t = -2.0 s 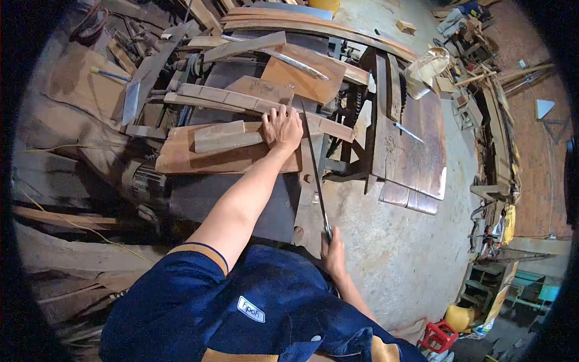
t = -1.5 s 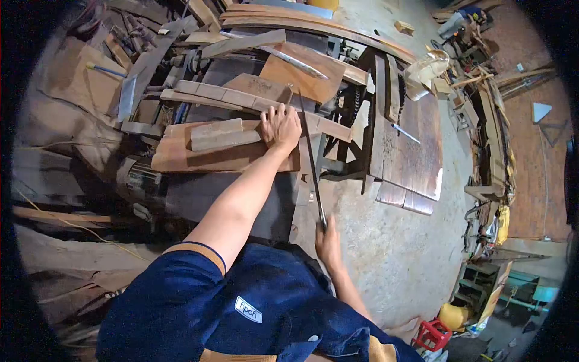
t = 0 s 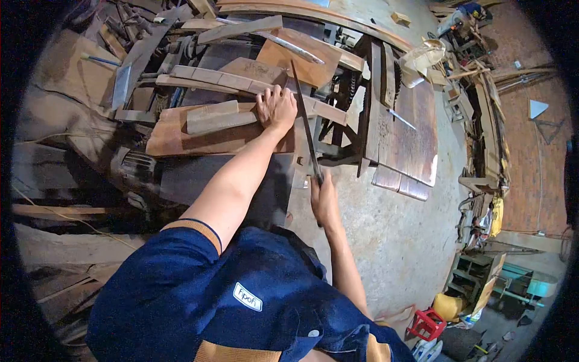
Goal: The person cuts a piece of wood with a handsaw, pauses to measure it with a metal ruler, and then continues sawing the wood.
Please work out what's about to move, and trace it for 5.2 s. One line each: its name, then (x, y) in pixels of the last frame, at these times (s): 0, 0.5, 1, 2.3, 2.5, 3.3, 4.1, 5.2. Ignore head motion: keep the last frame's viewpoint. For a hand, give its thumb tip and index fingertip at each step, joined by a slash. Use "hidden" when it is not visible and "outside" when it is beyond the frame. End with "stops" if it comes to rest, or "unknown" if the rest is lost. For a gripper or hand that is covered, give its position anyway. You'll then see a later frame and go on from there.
handsaw with black handle: (307, 129) (306, 122) (303, 116) (310, 157) (309, 149) (304, 118) (312, 170) (311, 169)
right hand: (314, 177)/(319, 173) (312, 175)/(317, 169) (307, 167)/(313, 163) (317, 211)/(323, 208) (315, 203)/(321, 197) (307, 168)/(313, 163) (315, 219)/(320, 215) (313, 220)/(319, 216)

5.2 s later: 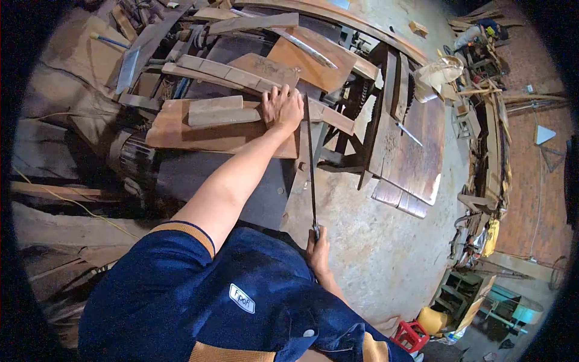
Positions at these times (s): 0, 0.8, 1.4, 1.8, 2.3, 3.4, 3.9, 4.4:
handsaw with black handle: (312, 176) (309, 113) (308, 112) (311, 153) (312, 118) (310, 119) (309, 110) (310, 131)
right hand: (309, 228)/(315, 225) (308, 164)/(314, 158) (307, 160)/(311, 160) (310, 209)/(315, 206) (302, 170)/(307, 168) (308, 172)/(314, 170) (308, 163)/(315, 159) (309, 179)/(315, 179)

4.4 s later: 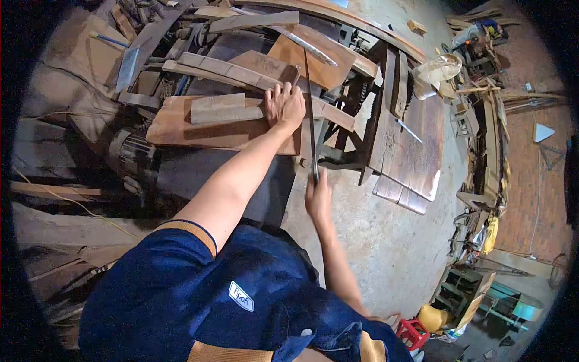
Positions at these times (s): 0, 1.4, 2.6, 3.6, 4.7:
handsaw with black handle: (311, 127) (311, 134) (313, 149) (311, 105) (314, 177)
right hand: (311, 174)/(316, 175) (311, 187)/(318, 182) (313, 206)/(321, 198) (306, 156)/(313, 153) (315, 233)/(322, 230)

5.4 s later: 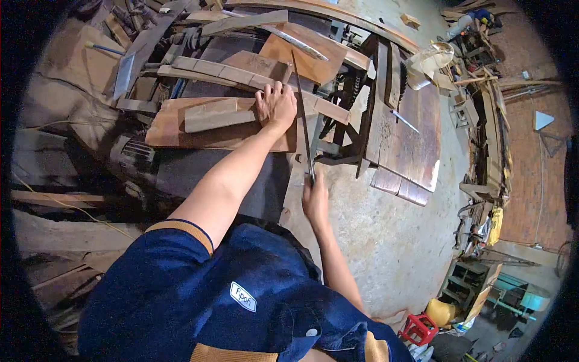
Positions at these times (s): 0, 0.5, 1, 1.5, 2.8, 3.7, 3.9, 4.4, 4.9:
handsaw with black handle: (304, 123) (306, 139) (310, 164) (311, 171) (311, 157) (305, 122) (311, 163) (310, 161) (304, 99)
right hand: (307, 178)/(313, 176) (306, 193)/(313, 189) (313, 223)/(318, 220) (314, 229)/(323, 222) (316, 213)/(322, 209) (308, 176)/(315, 172) (314, 217)/(321, 213) (312, 216)/(318, 214) (313, 146)/(318, 146)

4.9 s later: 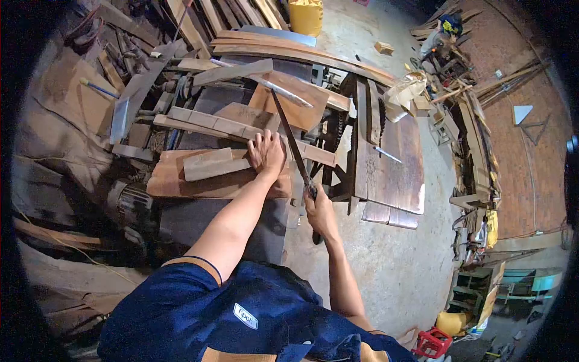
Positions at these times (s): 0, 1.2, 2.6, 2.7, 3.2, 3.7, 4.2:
handsaw with black handle: (295, 149) (269, 154) (260, 148) (260, 147) (296, 165) (252, 135) (209, 136)
left hand: (278, 138)/(275, 138) (270, 176)/(261, 159) (232, 174)/(224, 147) (232, 175)/(225, 147) (230, 174)/(225, 146) (249, 182)/(255, 174) (196, 169)/(201, 168)
right hand: (306, 192)/(311, 191) (279, 220)/(289, 199) (268, 218)/(279, 196) (268, 217)/(279, 196) (286, 224)/(298, 214) (244, 202)/(263, 185) (247, 180)/(261, 152)

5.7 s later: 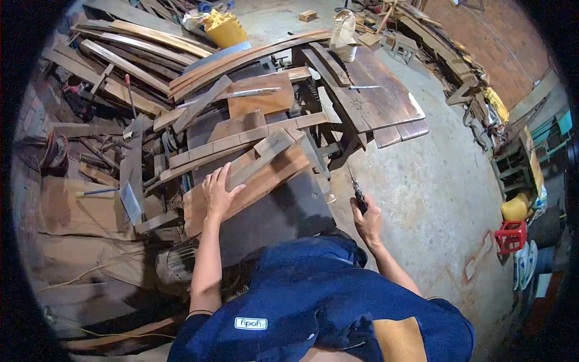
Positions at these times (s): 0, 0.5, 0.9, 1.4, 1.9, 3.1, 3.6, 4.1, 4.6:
handsaw with black handle: (356, 186) (318, 168) (315, 167) (324, 166) (302, 143) (341, 186) (334, 175) (335, 174) (326, 165)
notched grey-brown wood block: (255, 161) (250, 169) stops
left hand: (244, 188)/(228, 163) (244, 190)/(227, 168) (276, 162)/(260, 141) (293, 146)/(274, 132) (291, 145)/(272, 133) (279, 133)/(271, 134) stops
right hand: (353, 200)/(359, 200) (338, 209)/(344, 210) (344, 212)/(349, 212) (355, 207)/(359, 199) (333, 178)/(338, 175) (374, 226)/(376, 222) (370, 215)/(372, 212) (372, 213)/(374, 211) (360, 202)/(364, 200)

